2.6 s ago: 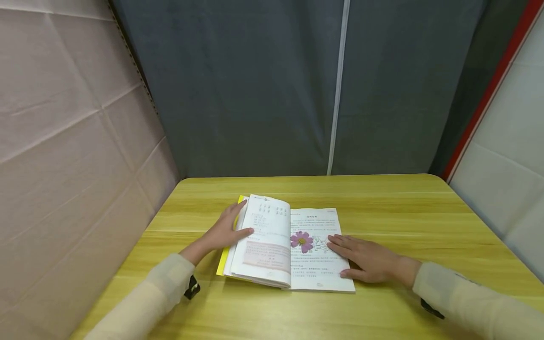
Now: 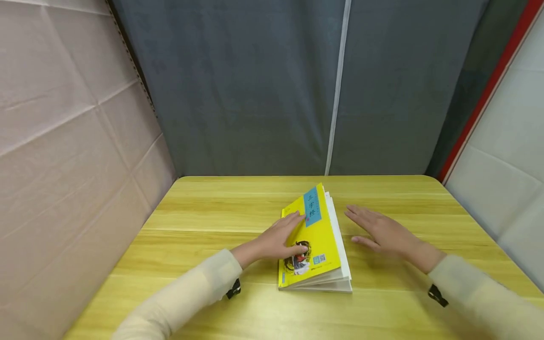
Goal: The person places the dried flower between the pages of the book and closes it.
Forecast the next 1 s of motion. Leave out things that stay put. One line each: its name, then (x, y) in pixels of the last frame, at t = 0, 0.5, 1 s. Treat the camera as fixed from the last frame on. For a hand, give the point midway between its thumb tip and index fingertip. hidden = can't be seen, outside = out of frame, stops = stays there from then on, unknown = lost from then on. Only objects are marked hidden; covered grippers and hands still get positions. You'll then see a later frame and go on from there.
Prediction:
left hand: (308, 233) (300, 250) unknown
right hand: (349, 229) (335, 248) (337, 262)

